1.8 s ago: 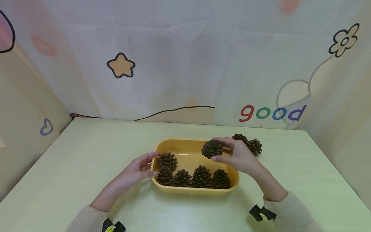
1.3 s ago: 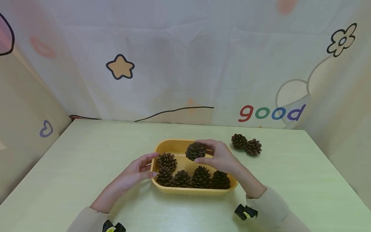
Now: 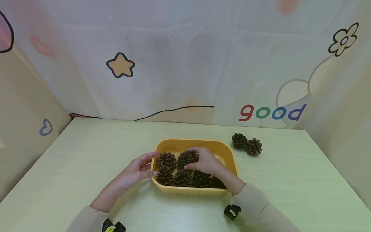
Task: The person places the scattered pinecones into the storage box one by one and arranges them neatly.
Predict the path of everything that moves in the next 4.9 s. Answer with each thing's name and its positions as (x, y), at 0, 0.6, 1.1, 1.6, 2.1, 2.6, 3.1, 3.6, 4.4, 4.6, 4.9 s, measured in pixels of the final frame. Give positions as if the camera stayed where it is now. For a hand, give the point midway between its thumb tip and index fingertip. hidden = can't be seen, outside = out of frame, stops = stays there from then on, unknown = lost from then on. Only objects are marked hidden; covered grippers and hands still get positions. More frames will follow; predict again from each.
right hand: (186, 156) (185, 157) (186, 156) (197, 150) (213, 145) (232, 138) (248, 135) (256, 133) (251, 140) stops

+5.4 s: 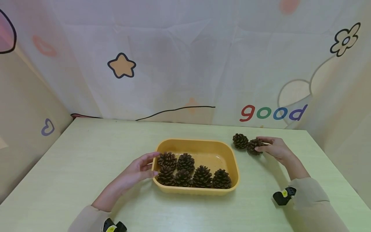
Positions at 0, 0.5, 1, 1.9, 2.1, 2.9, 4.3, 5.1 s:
brown pinecone: (255, 147) (258, 148) (258, 148) (242, 149) (237, 150) (217, 152) (203, 158) (203, 159)
right hand: (253, 141) (256, 142) (256, 143) (242, 144) (237, 144) (217, 147) (203, 152) (203, 154)

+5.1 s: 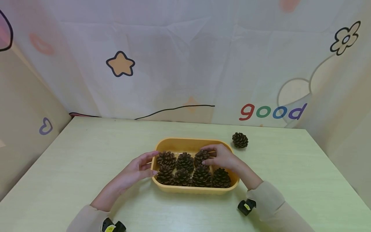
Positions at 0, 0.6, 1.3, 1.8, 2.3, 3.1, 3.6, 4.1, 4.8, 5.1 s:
right hand: (202, 153) (204, 152) (216, 144) (226, 139) (237, 136) (244, 133) (240, 134) (236, 136) (237, 137) (240, 137)

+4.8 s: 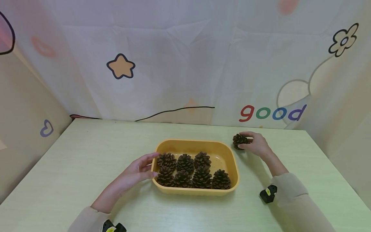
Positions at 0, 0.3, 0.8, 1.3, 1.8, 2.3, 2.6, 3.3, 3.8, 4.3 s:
brown pinecone: (241, 141) (242, 141) (244, 141) (243, 143) (239, 145) (231, 150) (226, 153) (222, 156) (220, 157) (219, 158)
right hand: (237, 138) (240, 138) (241, 137) (242, 139) (238, 141) (230, 146) (226, 149) (221, 151) (219, 153) (217, 155)

